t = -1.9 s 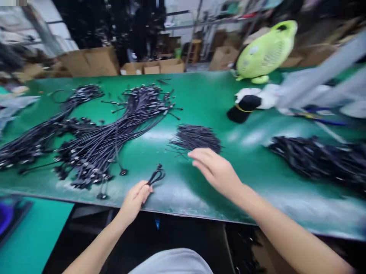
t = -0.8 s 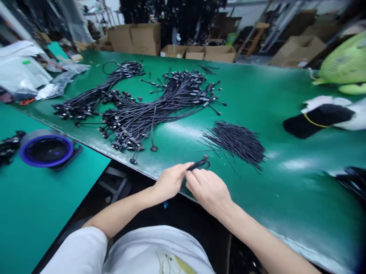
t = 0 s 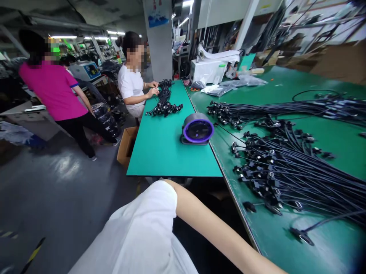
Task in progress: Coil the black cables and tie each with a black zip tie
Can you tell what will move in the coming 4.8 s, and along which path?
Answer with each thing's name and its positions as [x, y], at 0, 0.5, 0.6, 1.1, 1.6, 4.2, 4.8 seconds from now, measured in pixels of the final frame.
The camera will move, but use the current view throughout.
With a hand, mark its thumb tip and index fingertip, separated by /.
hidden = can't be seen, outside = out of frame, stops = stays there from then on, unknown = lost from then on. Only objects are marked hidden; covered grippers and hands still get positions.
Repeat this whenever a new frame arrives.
black cable with connectors: hidden hidden hidden hidden hidden [348, 178] outside

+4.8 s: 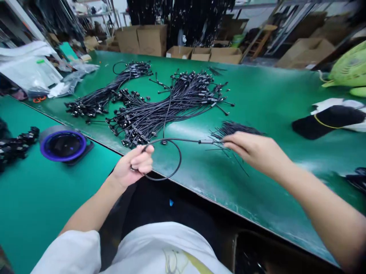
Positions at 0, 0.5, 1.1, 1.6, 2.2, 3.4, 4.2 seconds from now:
black cable with connectors: [174, 146] [191, 164] [191, 171] [201, 180] [204, 187] [197, 162] [207, 190]
left hand: [144, 146]/[151, 149] [190, 172]/[197, 172] [192, 172]/[188, 183] [203, 194]/[204, 207] [209, 189]/[207, 196] [197, 163]/[195, 173] [209, 191]/[200, 198]
right hand: [223, 146]/[221, 142] [197, 182]/[201, 185] unknown

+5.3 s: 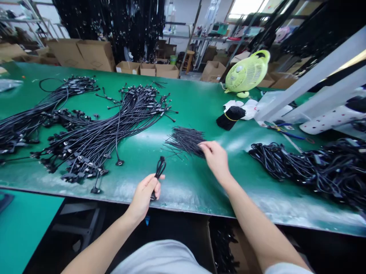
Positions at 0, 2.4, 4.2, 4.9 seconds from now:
black cable with connectors: hidden hidden [164, 173] [139, 195]
black zip tie: [197, 145] [155, 185] hidden hidden
left hand: [159, 175]/[164, 175] [156, 207]/[148, 187] [157, 215]/[169, 194] [129, 199]/[140, 196]
right hand: [199, 146]/[196, 147] [155, 192]/[153, 192] [147, 147]/[141, 137] [168, 201]/[173, 202]

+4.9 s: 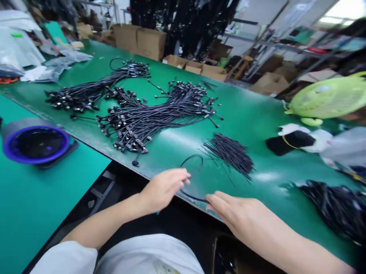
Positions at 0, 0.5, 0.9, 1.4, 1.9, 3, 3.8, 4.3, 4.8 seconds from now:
black cable with connectors: [186, 181] [165, 141] [180, 146] [205, 178] [199, 176] [203, 196] [209, 191] [212, 186] [200, 193]
left hand: [181, 180]/[188, 182] [139, 143]/[147, 139] [156, 147]/[161, 142] [204, 187]/[206, 190] [198, 176]/[195, 185] [210, 203]/[205, 205] [210, 193]/[208, 200] [205, 188]/[194, 198] [201, 195]/[195, 201]
right hand: [216, 197]/[216, 201] [226, 185]/[217, 179] [253, 193]/[245, 183] [214, 185]/[208, 185] [209, 164]/[202, 170] [207, 164]/[202, 172] [218, 163]/[213, 172] [214, 197]/[206, 185] [206, 196]/[205, 200]

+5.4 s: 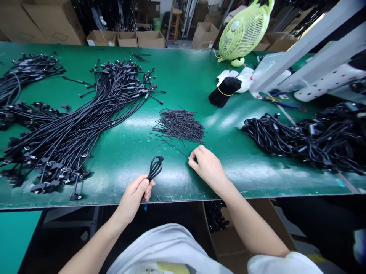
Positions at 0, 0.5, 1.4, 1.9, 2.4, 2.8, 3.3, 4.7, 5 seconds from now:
black cable with connectors: [152, 175] [153, 176] [142, 172] [137, 181] [142, 183] [145, 185] [157, 171] hidden hidden
black zip tie: [182, 153] [155, 186] hidden hidden hidden hidden hidden hidden hidden
left hand: [149, 178]/[153, 185] [151, 181]/[156, 172] [147, 190]/[144, 165] [132, 216]/[151, 198] [114, 215]/[148, 204] [152, 213]/[140, 167] [162, 192]/[157, 164] [56, 120]/[60, 122] [40, 117]/[53, 114]
right hand: [192, 157]/[193, 161] [158, 188]/[155, 191] unknown

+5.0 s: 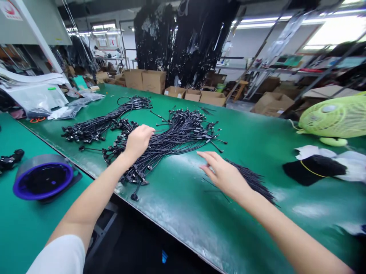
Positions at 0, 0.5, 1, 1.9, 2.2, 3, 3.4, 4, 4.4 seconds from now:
black cable with connectors: [169, 132] [184, 153] [157, 163] [180, 176] [203, 208] [197, 225] [210, 252] [211, 251] [208, 248]
left hand: [154, 135]/[156, 135] [147, 168]/[149, 177] [153, 168]/[158, 175] [158, 170]/[165, 175] [204, 217]/[204, 220] [195, 219]/[196, 235] [214, 269]/[211, 272] [211, 242]/[208, 265] [210, 249]/[200, 263]
right hand: [200, 165]/[196, 155] [223, 116]/[217, 118] [256, 199]/[240, 196] [235, 235]/[226, 222] [205, 222]/[210, 225] [205, 220]/[193, 209] [207, 224]/[199, 221] [221, 207]/[209, 219] [218, 253]/[208, 245]

